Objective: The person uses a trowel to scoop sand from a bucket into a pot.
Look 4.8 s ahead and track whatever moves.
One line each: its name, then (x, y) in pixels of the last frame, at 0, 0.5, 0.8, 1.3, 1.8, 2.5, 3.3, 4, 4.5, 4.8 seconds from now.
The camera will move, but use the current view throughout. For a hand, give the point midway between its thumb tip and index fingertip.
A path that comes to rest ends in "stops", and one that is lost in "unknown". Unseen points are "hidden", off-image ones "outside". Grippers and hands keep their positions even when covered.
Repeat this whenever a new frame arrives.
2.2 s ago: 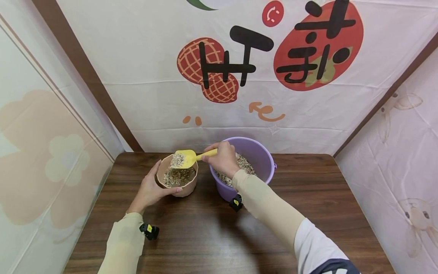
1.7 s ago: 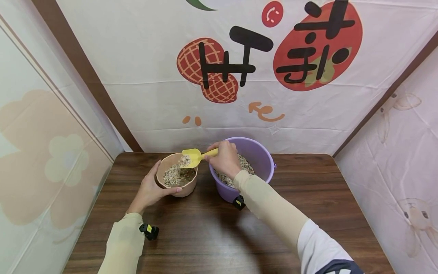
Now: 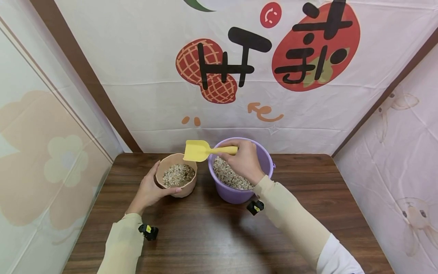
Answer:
yellow plastic trowel: (207, 151) (218, 152) (229, 152) (245, 156) (254, 161) (258, 164) (258, 164) (258, 166) stops
right hand: (209, 150) (223, 152) (234, 153) (251, 158) (260, 164) (264, 166) (264, 166) (264, 166) (262, 164) (260, 165)

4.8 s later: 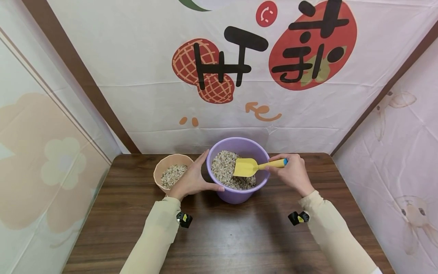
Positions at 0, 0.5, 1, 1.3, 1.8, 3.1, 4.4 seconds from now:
yellow plastic trowel: (255, 167) (252, 170) (249, 171) (245, 169) (240, 165) (240, 164) (252, 164)
right hand: (258, 164) (252, 167) (249, 166) (246, 165) (239, 162) (244, 165) (260, 165)

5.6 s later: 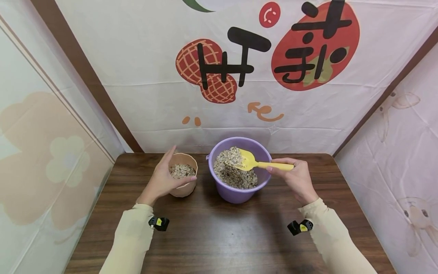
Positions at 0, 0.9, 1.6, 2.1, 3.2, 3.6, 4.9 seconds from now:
yellow plastic trowel: (253, 163) (242, 161) (217, 159) (204, 164) (193, 171) (197, 170) (212, 157)
left hand: (177, 160) (161, 173) stops
right hand: (260, 164) (249, 163) (224, 160) (208, 163) (193, 168) (195, 167) (218, 157)

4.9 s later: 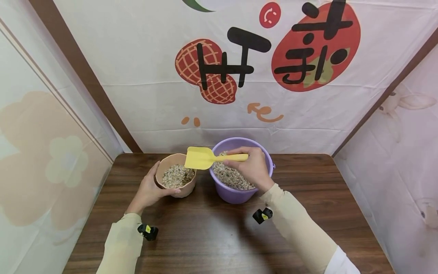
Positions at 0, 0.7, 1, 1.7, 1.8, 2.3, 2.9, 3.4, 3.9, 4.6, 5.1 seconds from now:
yellow plastic trowel: (211, 158) (236, 158) (246, 159) (257, 164) (257, 164) (258, 164) (257, 164) (258, 163) (257, 161) (251, 159) (249, 159)
right hand: (217, 158) (241, 159) (252, 161) (262, 165) (262, 165) (263, 166) (263, 166) (263, 164) (260, 159) (252, 157) (249, 155)

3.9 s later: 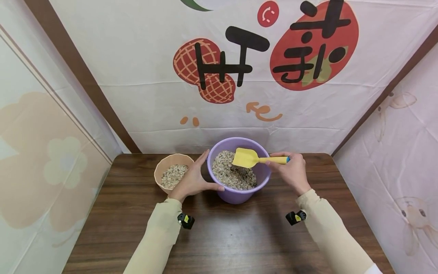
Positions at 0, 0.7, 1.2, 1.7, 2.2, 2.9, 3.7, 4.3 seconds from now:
yellow plastic trowel: (256, 160) (250, 158) (248, 158) (244, 160) (241, 164) (242, 165) (248, 165) (254, 163)
right hand: (260, 158) (251, 156) (249, 154) (244, 155) (241, 160) (245, 160) (255, 162) (261, 162)

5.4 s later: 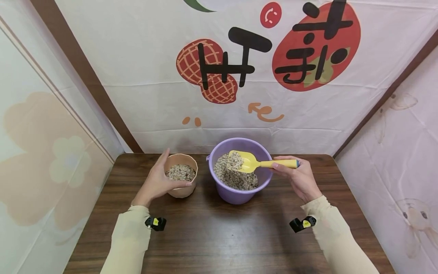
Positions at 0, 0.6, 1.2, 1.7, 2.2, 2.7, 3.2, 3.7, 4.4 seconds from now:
yellow plastic trowel: (257, 164) (256, 163) (244, 159) (219, 157) (209, 158) (208, 158) (210, 154) (209, 152) (213, 154)
left hand: (171, 164) (161, 172) stops
right hand: (264, 162) (263, 160) (250, 157) (225, 153) (213, 153) (209, 152) (209, 150) (206, 148) (213, 150)

